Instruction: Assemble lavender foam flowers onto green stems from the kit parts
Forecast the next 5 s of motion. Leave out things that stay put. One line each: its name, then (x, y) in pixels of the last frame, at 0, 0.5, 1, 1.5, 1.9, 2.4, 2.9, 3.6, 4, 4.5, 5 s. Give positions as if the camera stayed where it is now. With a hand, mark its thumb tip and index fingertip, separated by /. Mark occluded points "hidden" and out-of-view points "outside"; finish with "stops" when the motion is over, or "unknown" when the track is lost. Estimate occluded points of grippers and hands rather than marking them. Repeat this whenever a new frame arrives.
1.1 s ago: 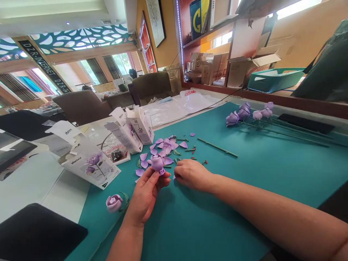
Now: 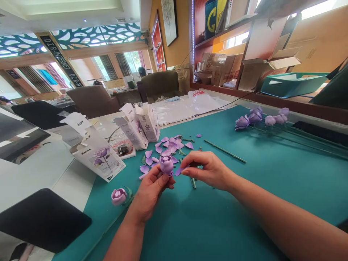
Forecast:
lavender flower head: (166, 165) (167, 165) (169, 167) (171, 166) (170, 163) (173, 163) (155, 158) (152, 158) (159, 161) (161, 162) (163, 161)
lavender petal: (189, 146) (189, 146) (189, 146) (189, 146) (189, 146) (189, 146) (189, 146) (188, 145) (187, 150) (186, 153) (184, 155)
left hand: (170, 172)/(172, 169) (171, 174)/(172, 171) (173, 175)/(173, 172) (174, 175)/(175, 169) (172, 173)/(170, 163) (172, 172)/(172, 165) (155, 163)/(157, 160) (150, 164)/(155, 162) (155, 165)/(161, 164) (158, 164)/(163, 166) (159, 167)/(160, 163)
right hand: (181, 172)/(182, 172) (180, 171)/(180, 172) (180, 173)/(180, 174) (179, 174)/(181, 171) (178, 173)/(183, 171) (178, 172)/(183, 172) (196, 146)/(192, 147) (189, 144)/(186, 145) (192, 149)/(190, 150) (189, 152)/(184, 153) (187, 158)/(187, 159)

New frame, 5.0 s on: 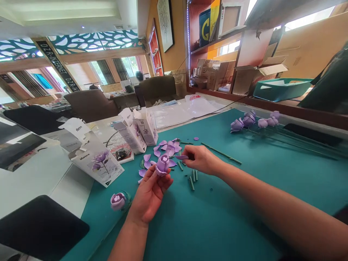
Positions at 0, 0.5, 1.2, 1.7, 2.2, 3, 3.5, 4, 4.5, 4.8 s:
lavender flower head: (163, 165) (165, 163) (170, 166) (172, 167) (173, 167) (175, 168) (175, 167) (174, 166) (173, 165) (168, 163)
lavender petal: (182, 157) (181, 169) (180, 170) (176, 171) (175, 172) (176, 172) (176, 170) (177, 169) (176, 169) hidden
left hand: (159, 170)/(159, 166) (161, 171)/(161, 169) (165, 173)/(165, 167) (168, 173)/(166, 168) (169, 174)/(167, 169) (171, 174)/(169, 170) (171, 173)/(169, 169) (172, 172)/(169, 170) (172, 174)/(170, 169) (164, 171)/(162, 167)
right hand: (186, 160)/(185, 161) (182, 170)/(182, 173) (181, 171)/(186, 175) (181, 172)/(183, 174) (182, 172)/(183, 175) (181, 173)/(184, 176) (182, 173)/(184, 173) (181, 172)/(183, 173) (180, 172)/(182, 172) (189, 157)/(189, 158)

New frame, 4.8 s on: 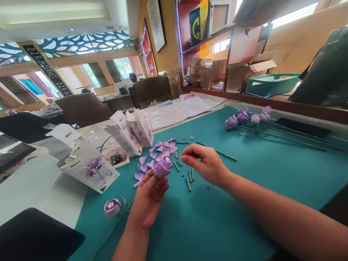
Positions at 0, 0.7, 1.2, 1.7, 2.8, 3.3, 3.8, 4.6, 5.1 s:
lavender flower head: (162, 166) (140, 166) (149, 168) (153, 167) (160, 166) (162, 167) (163, 168) (164, 168) (166, 168)
lavender petal: hidden (164, 156) (180, 155) (179, 168) (172, 176) (171, 176) stops
left hand: (158, 174)/(156, 170) (141, 173)/(142, 169) (148, 173)/(148, 171) (153, 175)/(150, 171) (159, 175)/(154, 172) (162, 175)/(157, 172) (164, 176)/(159, 173) stops
right hand: (182, 158)/(182, 160) (167, 161)/(165, 159) (185, 156)/(179, 154) (180, 171)/(181, 172) (172, 178)/(175, 179) (172, 175)/(180, 178) stops

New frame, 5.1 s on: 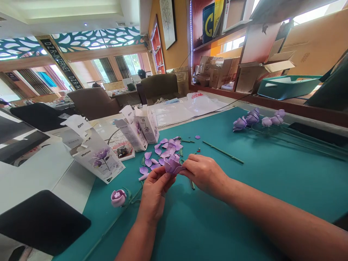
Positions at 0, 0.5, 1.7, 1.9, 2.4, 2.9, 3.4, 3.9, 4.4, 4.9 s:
lavender flower head: (172, 164) (172, 165) (139, 154) (143, 154) (158, 154) (165, 159) (169, 159) (172, 160) (174, 162) (175, 162)
lavender petal: hidden hidden (154, 162) (157, 166) (183, 150) (181, 160) (178, 165) stops
left hand: (170, 172)/(166, 169) (171, 172)/(166, 167) (138, 164)/(139, 161) (142, 164)/(144, 159) (156, 165)/(155, 160) (165, 169)/(161, 165) (168, 170)/(165, 166) (171, 171)/(166, 167) (173, 172)/(168, 169) (174, 172)/(169, 169)
right hand: (180, 171)/(186, 173) (180, 171)/(184, 173) (156, 171)/(158, 169) (159, 168)/(163, 169) (184, 154)/(187, 157) (182, 162)/(186, 164) (180, 167)/(184, 168) stops

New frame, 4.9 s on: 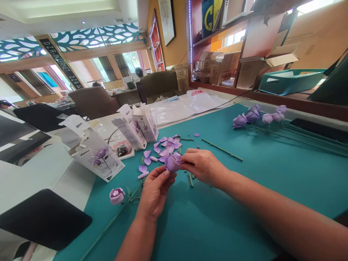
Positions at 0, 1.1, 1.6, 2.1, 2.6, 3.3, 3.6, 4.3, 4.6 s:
lavender flower head: (172, 161) (165, 159) (167, 160) (167, 158) (157, 156) (160, 158) (158, 158) (160, 159) (163, 160)
lavender petal: hidden (179, 144) (179, 144) (179, 144) (179, 144) (178, 142) (175, 152) (167, 171) (165, 169)
left hand: (171, 170)/(166, 168) (162, 168)/(159, 164) (164, 169)/(163, 164) (164, 168)/(162, 165) (152, 166)/(150, 162) (154, 167)/(153, 162) (154, 168)/(153, 163) (157, 169)/(157, 166) (159, 168)/(157, 165)
right hand: (180, 165)/(182, 168) (184, 149)/(184, 152) (178, 162)/(171, 154) (180, 158)/(172, 150) (184, 140)/(179, 140) (183, 141)/(181, 140) (181, 155)/(179, 152) (175, 167)/(173, 170) (175, 169)/(176, 171)

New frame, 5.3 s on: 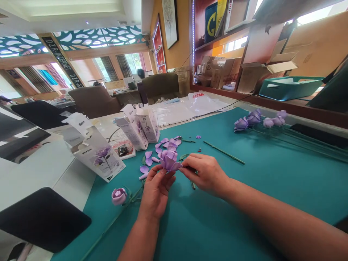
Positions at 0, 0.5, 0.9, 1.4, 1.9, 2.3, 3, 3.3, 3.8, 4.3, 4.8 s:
lavender flower head: (169, 160) (170, 160) (172, 160) (173, 161) (174, 161) (175, 161) (174, 159) (173, 161) (174, 160) (145, 155) (144, 156)
lavender petal: (176, 167) (176, 166) (179, 165) (180, 165) (180, 165) (180, 165) (180, 162) (179, 164) (182, 163) hidden hidden
left hand: (166, 168)/(161, 168) (169, 170)/(162, 168) (171, 170)/(164, 169) (173, 171)/(165, 170) (174, 171)/(166, 171) (175, 172)/(168, 172) (175, 171)/(168, 167) (174, 171)/(169, 166) (174, 171)/(170, 166) (145, 163)/(147, 161) (142, 164)/(146, 164)
right hand: (181, 168)/(184, 172) (182, 166)/(185, 171) (184, 165)/(186, 169) (184, 164)/(187, 168) (184, 164)/(187, 168) (185, 165)/(188, 168) (183, 166)/(186, 168) (181, 167)/(184, 171) (181, 169)/(183, 171) (182, 144)/(178, 144) (169, 161)/(169, 163)

